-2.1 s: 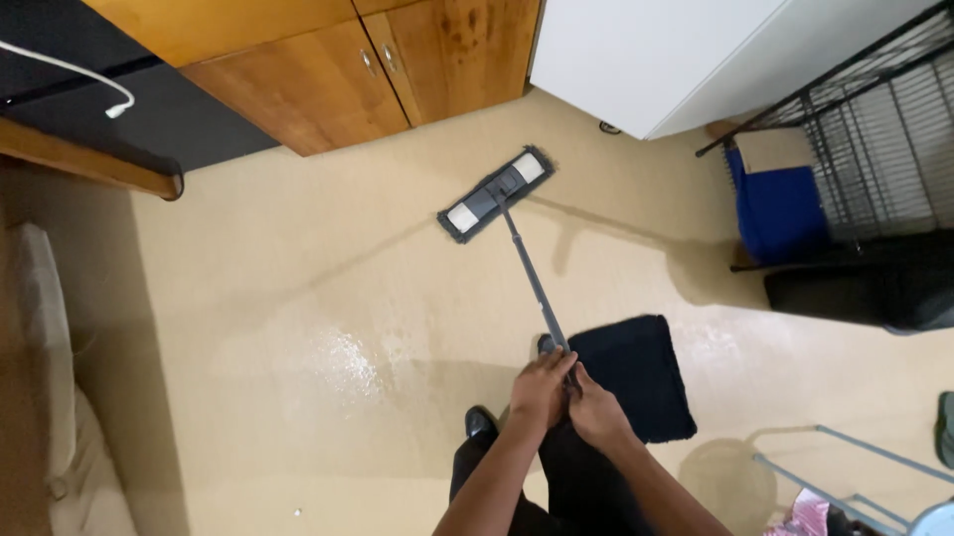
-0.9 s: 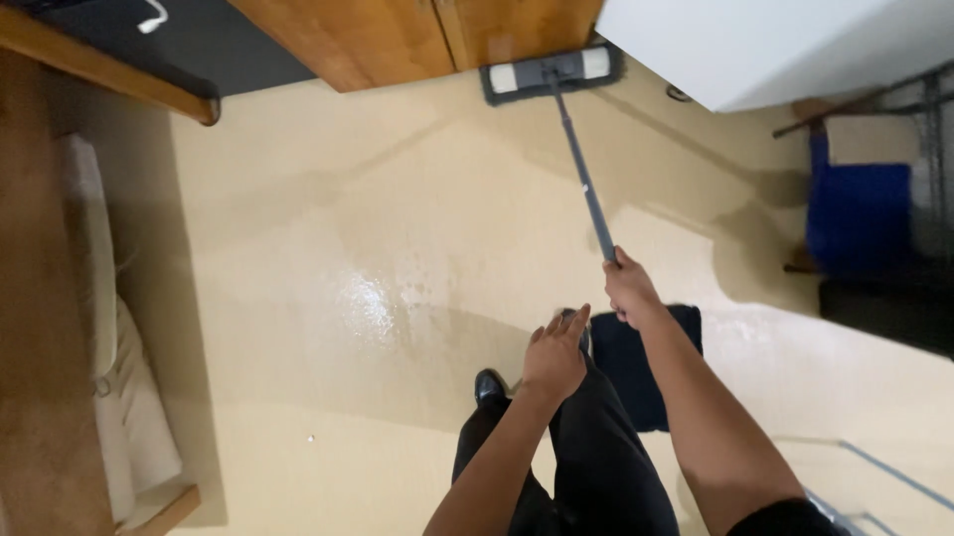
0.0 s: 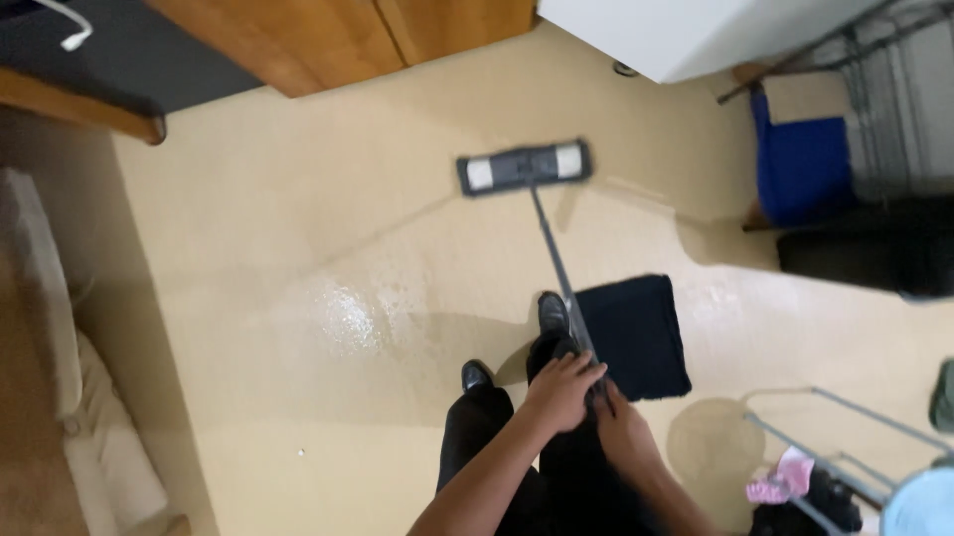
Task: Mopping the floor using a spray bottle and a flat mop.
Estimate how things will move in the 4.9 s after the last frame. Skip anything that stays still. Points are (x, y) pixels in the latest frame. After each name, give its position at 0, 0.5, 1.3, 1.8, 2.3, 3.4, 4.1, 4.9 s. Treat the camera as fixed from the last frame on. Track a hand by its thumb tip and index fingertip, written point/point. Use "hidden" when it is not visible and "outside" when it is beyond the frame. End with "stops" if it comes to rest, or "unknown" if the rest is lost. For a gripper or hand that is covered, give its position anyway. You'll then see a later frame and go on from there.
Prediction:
gray flat mop with long handle: (525, 168) (517, 98) (572, 155) (597, 205) (605, 105) (555, 173) (539, 143) (553, 339)
left hand: (583, 399)/(605, 363) (567, 313)/(576, 271) (606, 413)/(618, 367) (674, 460)/(710, 418) (644, 337)/(653, 292) (627, 387)/(630, 386) (576, 392)/(569, 340) outside
right hand: (601, 397)/(606, 378) (581, 281)/(583, 256) (623, 355)/(629, 336) (694, 456)/(694, 430) (664, 302)/(661, 281) (617, 398)/(621, 374) (614, 358)/(627, 340) outside

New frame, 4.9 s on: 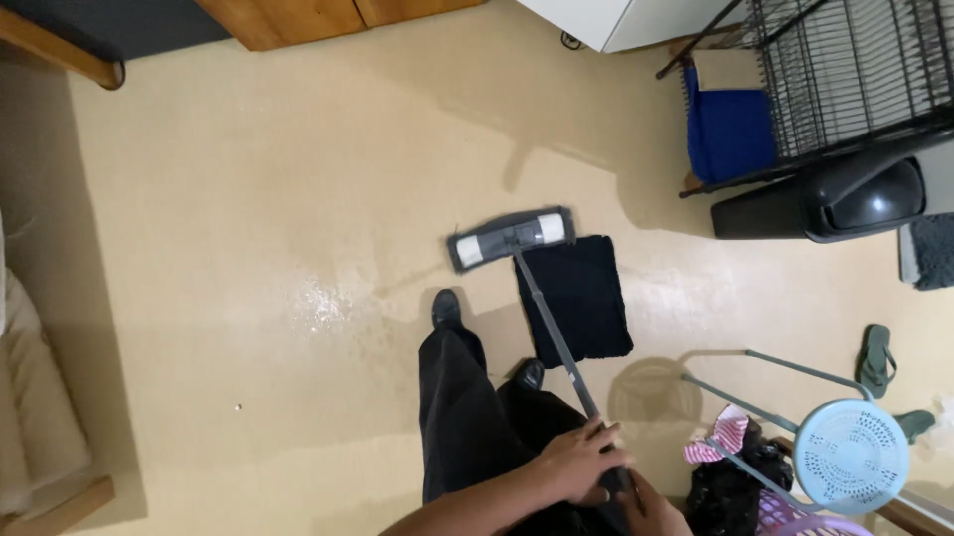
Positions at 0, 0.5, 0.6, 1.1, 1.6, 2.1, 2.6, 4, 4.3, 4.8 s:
gray flat mop with long handle: (511, 240) (515, 108) (518, 73) (522, 76) (505, 196) (498, 12) (464, 23) (403, 118) (380, 192) (372, 295)
left hand: (605, 499)/(631, 460) (576, 323)/(594, 294) (567, 284)/(586, 252) (560, 302)/(581, 274) (592, 434)/(605, 409) (556, 219)/(568, 189) (500, 242)/(515, 205) (443, 368)/(459, 317) (423, 428)/(450, 384) outside/(450, 534)
right hand: (622, 495)/(633, 466) (582, 317)/(592, 302) (575, 272)/(582, 263) (576, 288)/(578, 273) (600, 434)/(602, 404) (562, 211)/(568, 191) (507, 229)/(518, 207) (481, 322)/(494, 293) (462, 413)/(477, 377) outside/(475, 529)

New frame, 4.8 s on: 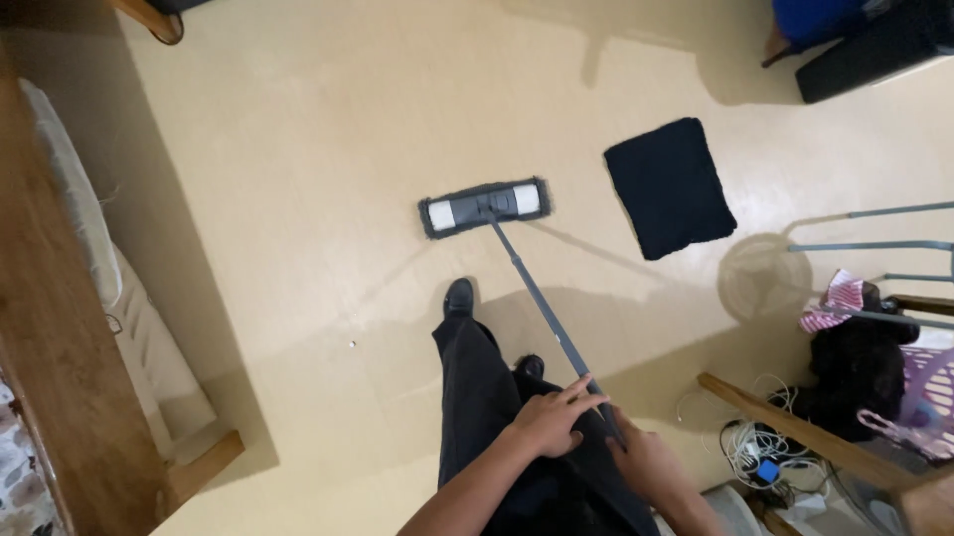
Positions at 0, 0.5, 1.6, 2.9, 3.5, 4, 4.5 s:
gray flat mop with long handle: (484, 207) (433, 69) (419, 204) (369, 288) (384, 290) (369, 318) (363, 245)
left hand: (577, 444)/(608, 401) (513, 288)/(529, 245) (501, 433)/(513, 398) (486, 442)/(475, 386) (431, 456)/(450, 412) (452, 467)/(469, 423) (448, 473)/(470, 431)
right hand: (610, 442)/(617, 406) (533, 278)/(540, 248) (517, 426)/(512, 416) (535, 480)/(529, 437) (487, 473)/(491, 480) (532, 494)/(537, 478) (488, 448)/(487, 434)

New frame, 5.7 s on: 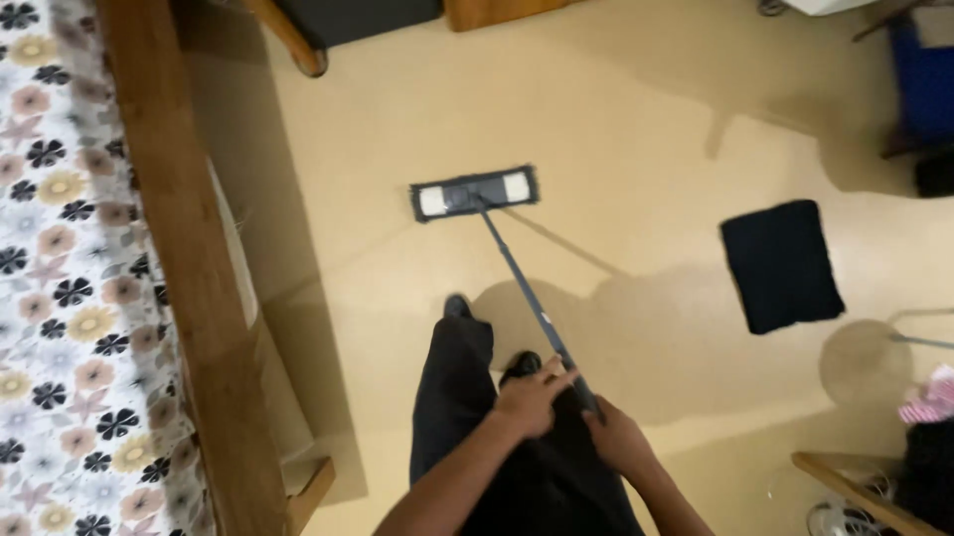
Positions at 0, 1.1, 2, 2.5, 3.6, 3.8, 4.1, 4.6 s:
gray flat mop with long handle: (474, 194) (415, 56) (376, 36) (389, 48) (417, 222) (393, 169) (367, 86) (366, 120)
left hand: (540, 410)/(574, 368) (470, 267)/(507, 230) (466, 231)/(475, 198) (455, 274)/(482, 225) (478, 449)/(513, 408) (463, 379)/(483, 344) (427, 296)/(448, 254) (413, 336)/(445, 291)
right hand: (587, 416)/(588, 406) (507, 263)/(517, 246) (467, 210)/(473, 204) (475, 250)/(485, 237) (506, 438)/(511, 430) (469, 375)/(468, 384) (429, 269)/(431, 280) (431, 314)/(434, 318)

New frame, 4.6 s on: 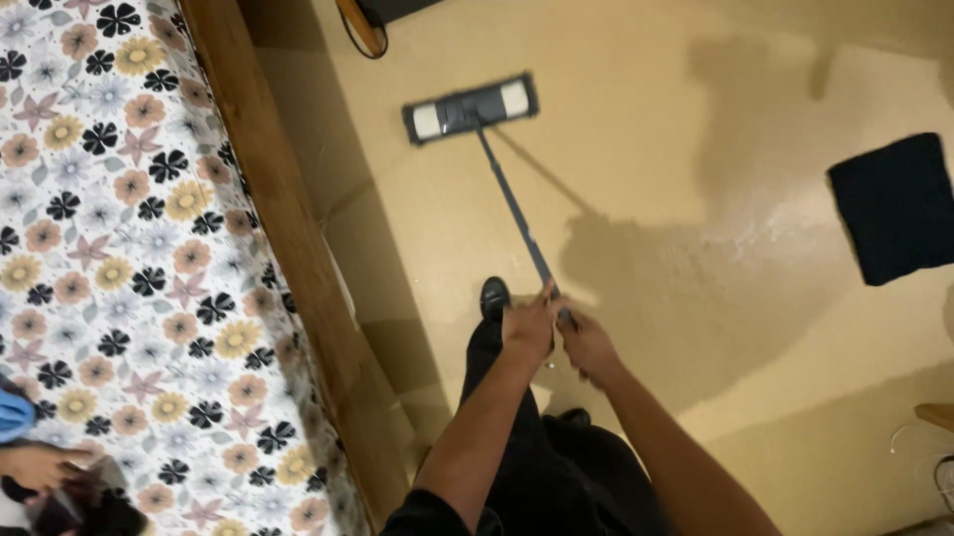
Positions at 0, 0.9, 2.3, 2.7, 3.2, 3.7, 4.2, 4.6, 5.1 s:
gray flat mop with long handle: (471, 110) (532, 230) (559, 163) (617, 284) (638, 263) (659, 202) (742, 352) (787, 376) (823, 226)
left hand: (535, 337)/(561, 288) (609, 470)/(632, 437) (607, 400)/(628, 363) outside (669, 516)/(702, 496) (689, 422)/(723, 397) outside outside (844, 468)/(866, 425)
right hand: (558, 316)/(555, 317) (633, 462)/(622, 459) (638, 382)/(625, 380) outside (695, 503)/(683, 497) (733, 416)/(717, 414) outside outside (871, 435)/(845, 428)

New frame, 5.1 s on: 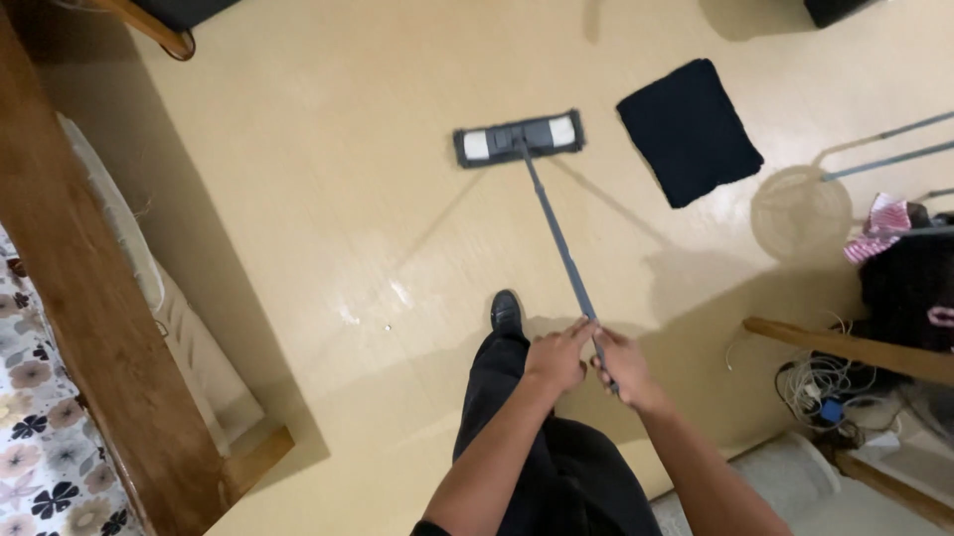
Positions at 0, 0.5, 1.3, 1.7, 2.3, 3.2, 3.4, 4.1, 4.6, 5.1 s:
gray flat mop with long handle: (519, 140) (522, 149) (547, 288) (507, 177) (525, 161) (594, 193) (584, 117) (624, 184) (647, 236) (619, 81)
left hand: (580, 367)/(594, 323) (592, 397)/(625, 350) (671, 524)/(676, 494) (598, 392)/(614, 348) (606, 403)/(625, 354) (675, 419)/(698, 371) (657, 329)/(672, 287) (733, 430)/(764, 396) (791, 471)/(829, 432) (708, 283)/(726, 242)
right hand: (598, 332)/(589, 332) (625, 373)/(617, 369) (682, 527)/(671, 525) (612, 366)/(604, 366) (627, 378)/(622, 364) (699, 399)/(691, 387) (681, 305)/(674, 299) (771, 420)/(748, 412) (830, 447)/(806, 441) (741, 260)/(724, 258)

